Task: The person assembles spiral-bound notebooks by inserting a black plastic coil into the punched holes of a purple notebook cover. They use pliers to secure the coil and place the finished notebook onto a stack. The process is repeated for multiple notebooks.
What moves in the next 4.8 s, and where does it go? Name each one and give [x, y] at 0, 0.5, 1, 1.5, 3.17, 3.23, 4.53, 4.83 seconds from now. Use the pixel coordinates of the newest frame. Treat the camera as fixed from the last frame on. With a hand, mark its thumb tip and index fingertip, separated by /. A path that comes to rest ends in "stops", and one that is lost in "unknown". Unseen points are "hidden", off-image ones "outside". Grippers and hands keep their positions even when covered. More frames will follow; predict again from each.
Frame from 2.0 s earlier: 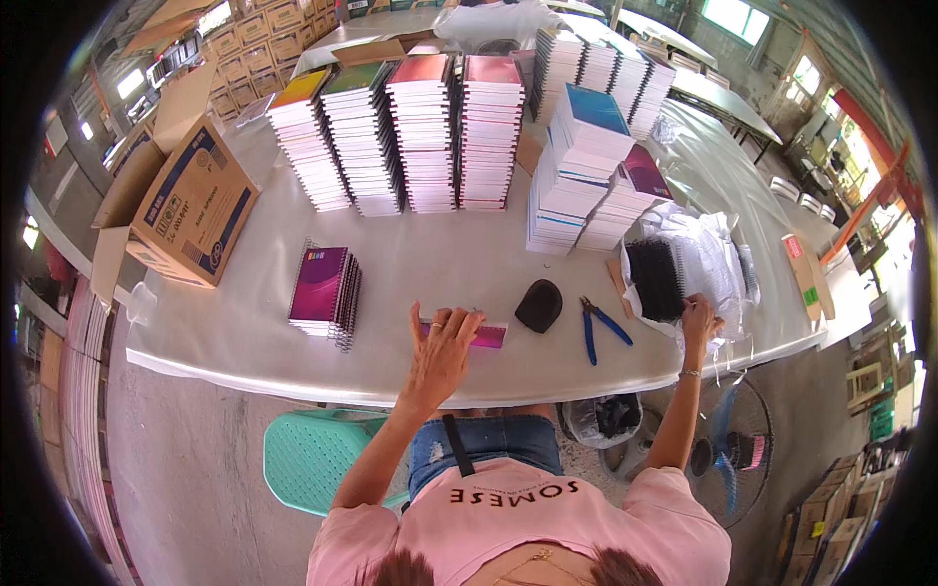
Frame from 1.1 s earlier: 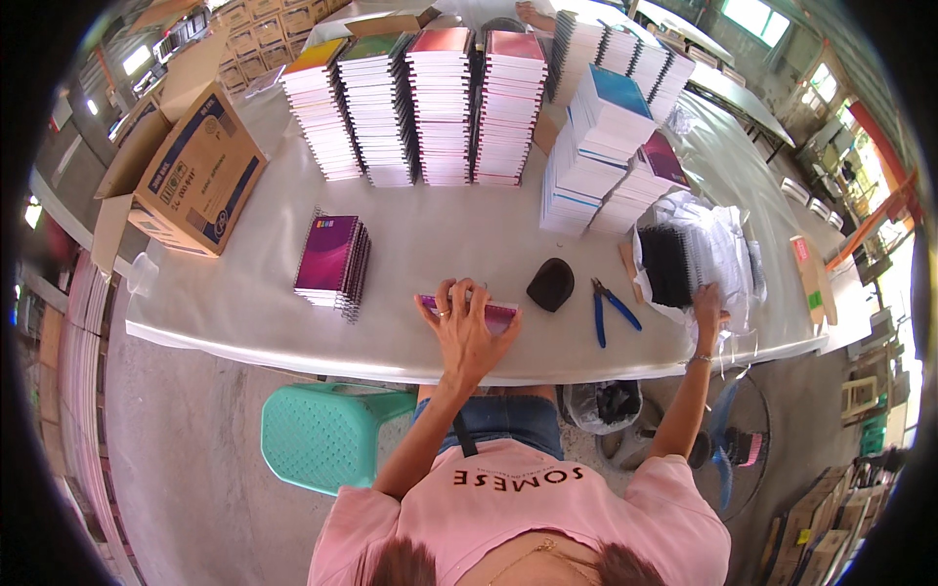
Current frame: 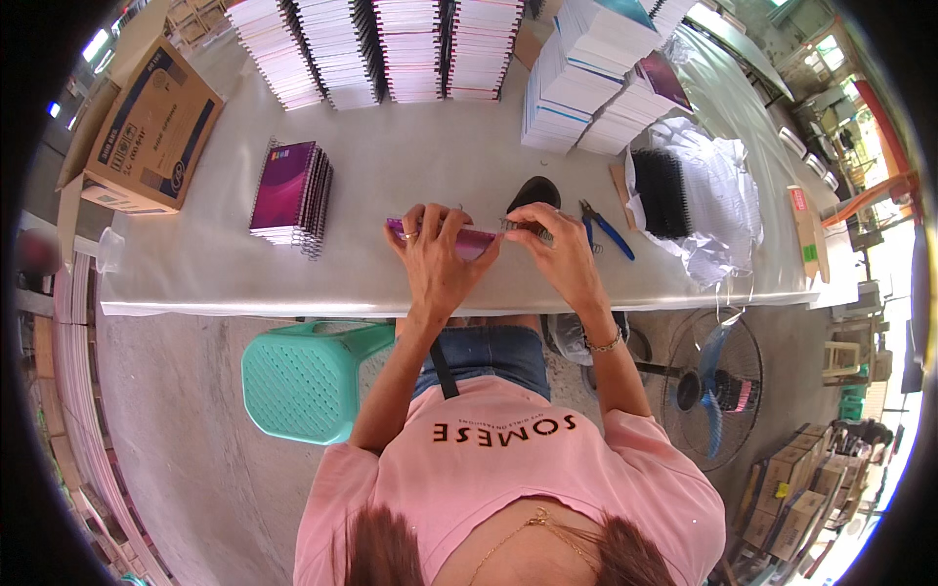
purple notebook: [441, 236] [440, 233] [440, 232] [445, 225] [453, 251] [452, 250] [473, 248] [474, 245]
black spiral coil: [536, 231] [532, 235] [531, 230] [532, 222] [510, 279] [508, 280] [482, 241] [486, 238]
black rounded rubber pad: [535, 202] [535, 202] [535, 202] [535, 202] [529, 261] [516, 263] [495, 204] [472, 208]
left hand: [490, 242]/[466, 225] [488, 239]/[466, 219] [476, 232]/[462, 214] [462, 224]/[415, 193] [478, 269]/[417, 194] [478, 270]/[418, 193] [478, 253]/[438, 211] [455, 238]/[442, 227]
right hand: [511, 235]/[515, 217] [510, 234]/[508, 224] [504, 223]/[505, 217] [494, 213]/[499, 207] [529, 270]/[518, 244] [538, 292]/[515, 260] [508, 228]/[517, 186] [591, 242]/[615, 220]

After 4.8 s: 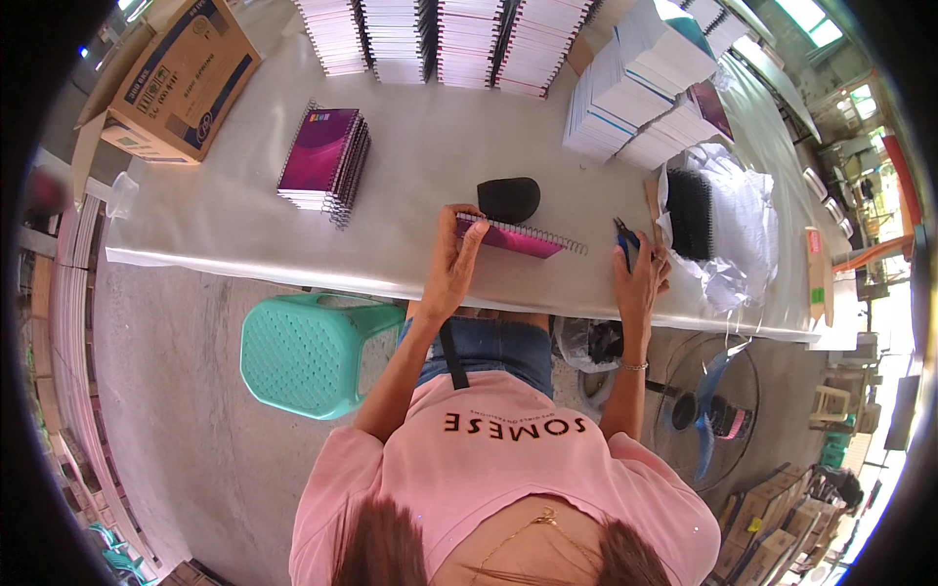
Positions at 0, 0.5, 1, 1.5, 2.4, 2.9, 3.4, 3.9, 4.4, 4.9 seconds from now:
purple notebook: [509, 237] [496, 236] [502, 232] [502, 227] [307, 146] stops
purple notebook: [711, 108] [711, 108] [711, 108] [711, 108] [711, 108] [711, 108] [721, 100] [558, 176] [448, 237] [453, 238]
black spiral coil: [523, 231] [511, 227] [513, 221] [511, 213] [277, 134] [290, 140] stops
blue-handled pliers: [627, 246] [531, 265] [474, 270] [475, 274] [617, 248] stops
left hand: [489, 228]/[476, 214] [478, 237]/[477, 224] [466, 237]/[474, 222] [461, 244]/[470, 220] [276, 154]/[269, 162] [276, 164]/[277, 167] [288, 179]/[279, 175] [548, 179]/[544, 159] [485, 258]/[475, 232] [510, 259]/[476, 236]
right hand: [615, 251]/[642, 233] [515, 281]/[533, 244] [465, 282]/[478, 248] [462, 283]/[471, 258] [647, 215]/[650, 206] [746, 134]/[743, 128] [721, 108]/[722, 114] [584, 206]/[597, 187] [701, 232]/[704, 235] [704, 237]/[710, 239]

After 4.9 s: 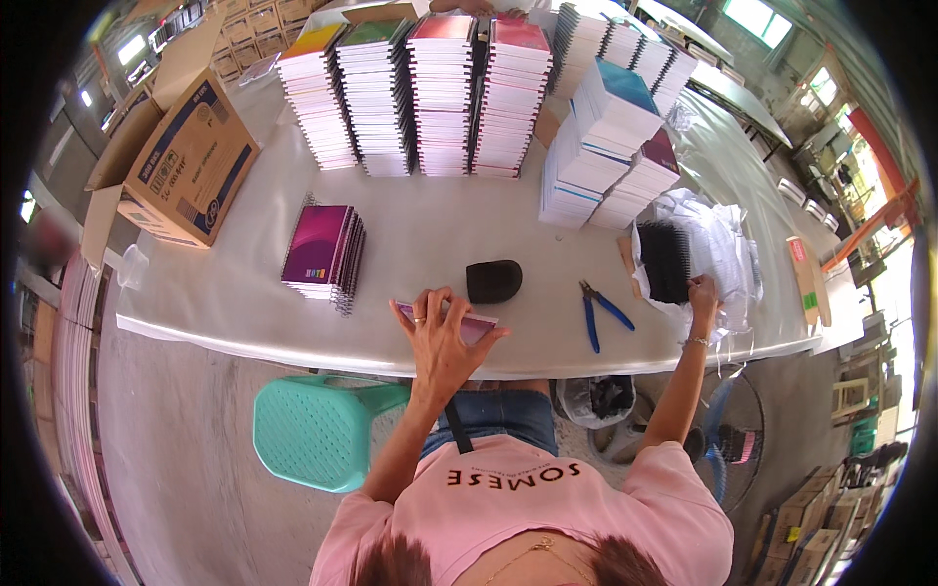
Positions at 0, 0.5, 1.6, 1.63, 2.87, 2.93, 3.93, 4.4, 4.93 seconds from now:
purple notebook: [447, 319] [448, 319] [449, 318] [448, 319] [454, 306] [452, 305] [454, 322] [459, 325] [468, 326]
black spiral coil: hidden hidden [530, 316] [529, 316] [539, 308] [537, 304] [520, 347] [517, 352] [524, 355]
black rounded rubber pad: [494, 281] [494, 281] [494, 281] [494, 281] [494, 281] [494, 281] [497, 281] [517, 326] [534, 334]
left hand: [500, 332]/[468, 315] [492, 324]/[472, 314] [496, 323]/[474, 312] [495, 323]/[473, 313] [466, 310]/[446, 277] [463, 307]/[439, 276] [469, 336]/[431, 299] [476, 338]/[438, 303] [484, 338]/[442, 289]
right hand: [688, 279]/[694, 280] [685, 276]/[690, 280] [520, 322]/[522, 306] [519, 321]/[521, 307] [499, 305]/[506, 298] [497, 303]/[505, 296] [485, 309]/[498, 278] [524, 344]/[520, 328] [547, 348]/[530, 330]

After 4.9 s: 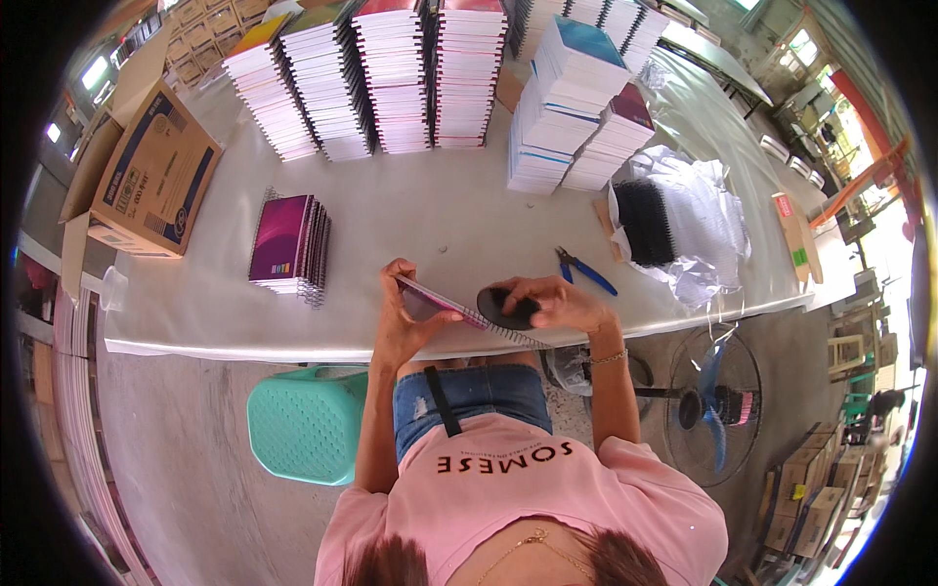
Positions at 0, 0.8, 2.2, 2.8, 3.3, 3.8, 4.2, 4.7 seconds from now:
purple notebook: [441, 305] [436, 302] [462, 311] [476, 280] [473, 280] [474, 278] [472, 276] [470, 272]
black spiral coil: [501, 330] [484, 320] [475, 311] [487, 270] [477, 269] [480, 268] [478, 265] [475, 258]
black rounded rubber pad: [509, 308] [498, 313] [481, 257] [514, 239] stops
blue-handled pliers: [576, 271] [576, 271] [576, 271] [573, 278] [567, 287] [492, 332] [473, 318] [457, 314]
left hand: [460, 316]/[410, 269] [461, 322]/[417, 264] [466, 313]/[434, 270] [442, 289]/[436, 275] [444, 287]/[435, 276] [447, 288]/[440, 278] [444, 285]/[438, 268] [434, 288]/[438, 266]
right hand: [523, 321]/[506, 303] [522, 342]/[513, 327] [480, 279]/[485, 262] [564, 292]/[586, 263] [596, 271]/[544, 262] [511, 316]/[470, 313] [466, 347]/[479, 292] [459, 337]/[469, 288]

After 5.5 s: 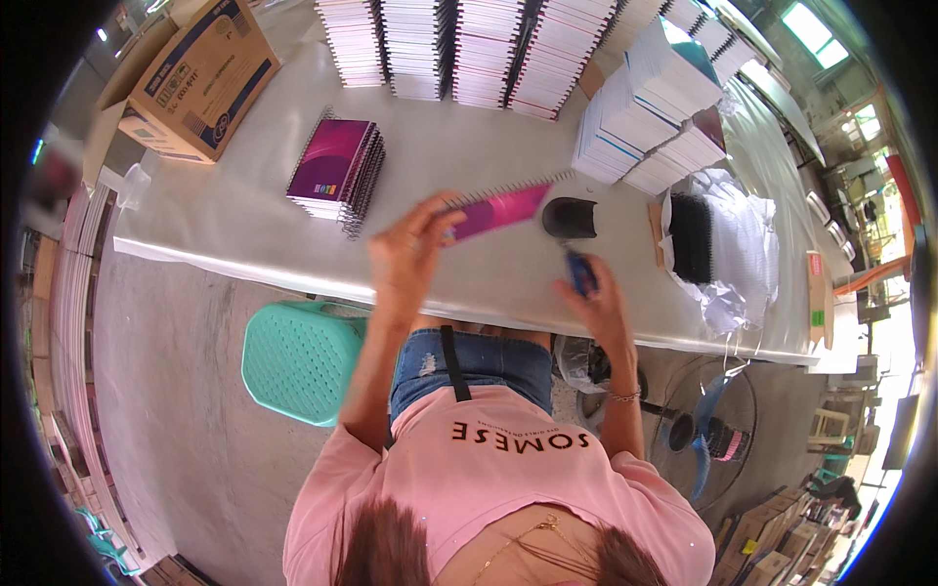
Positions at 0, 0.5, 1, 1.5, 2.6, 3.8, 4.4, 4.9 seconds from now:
purple notebook: [494, 212] [315, 151] [332, 162] [337, 154] stops
purple notebook: [709, 127] [709, 127] [709, 127] [709, 127] [709, 127] [715, 119] [715, 122] [646, 213]
black spiral coil: [507, 190] [343, 136] [353, 169] [363, 165] stops
blue-handled pliers: [579, 271] [635, 268] [637, 270] stops
left hand: [442, 214]/[450, 190] [347, 94]/[369, 87] [366, 127]/[368, 111] [365, 143]/[338, 101] [375, 171]/[334, 100] [461, 269]/[442, 226] [450, 274]/[441, 240] [584, 222]/[582, 181]
right hand: [560, 285]/[580, 261] [621, 270]/[646, 255] [624, 273]/[648, 259] [733, 172]/[735, 163] [705, 129]/[701, 133] [705, 128]/[714, 123] [713, 131]/[720, 127] [624, 234]/[633, 212]

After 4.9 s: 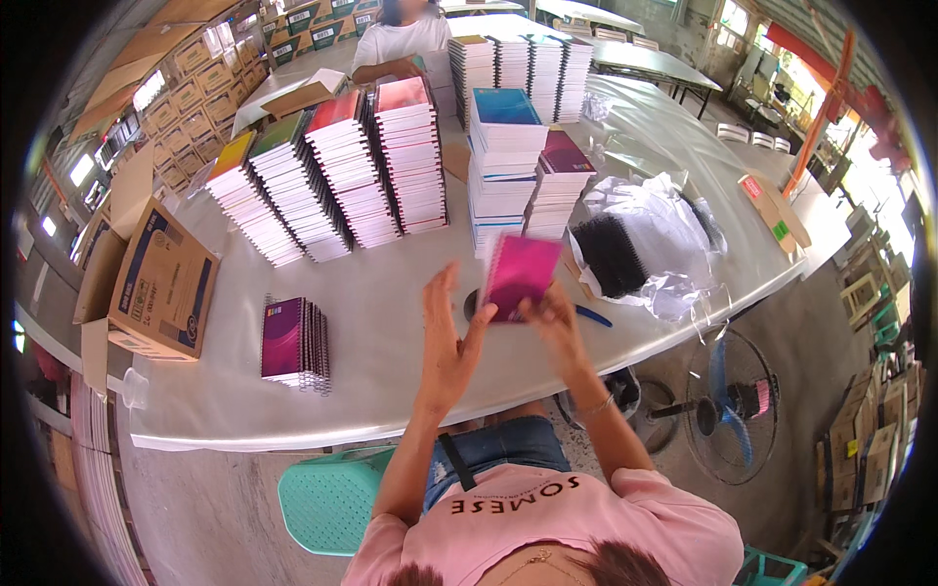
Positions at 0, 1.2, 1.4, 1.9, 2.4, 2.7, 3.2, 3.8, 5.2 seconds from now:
purple notebook: [520, 277] [426, 358] [423, 358] [420, 356] [420, 352] [416, 351] [420, 343] [422, 344] [432, 363]
black spiral coil: hidden [648, 240] [640, 224] [495, 328] [499, 334] [499, 330] [502, 324] [499, 312] [482, 362]
black rounded rubber pad: [484, 306] [484, 306] [484, 306] [484, 306] [484, 306] [484, 306] [484, 306] [484, 306] [485, 350]
left hand: [483, 309]/[467, 277] [467, 355]/[436, 343] [467, 351]/[434, 340] [464, 347]/[438, 339] [463, 343]/[440, 335] [455, 342]/[437, 331] [439, 339]/[406, 321] [446, 340]/[413, 329] [456, 374]/[409, 337]
right hand: [529, 296]/[530, 273] [650, 249]/[653, 248] [662, 237]/[658, 233] [482, 335]/[478, 322] [479, 336]/[475, 330] [471, 329]/[476, 325] [469, 324]/[469, 316] [464, 327]/[465, 319] [494, 360]/[493, 348]

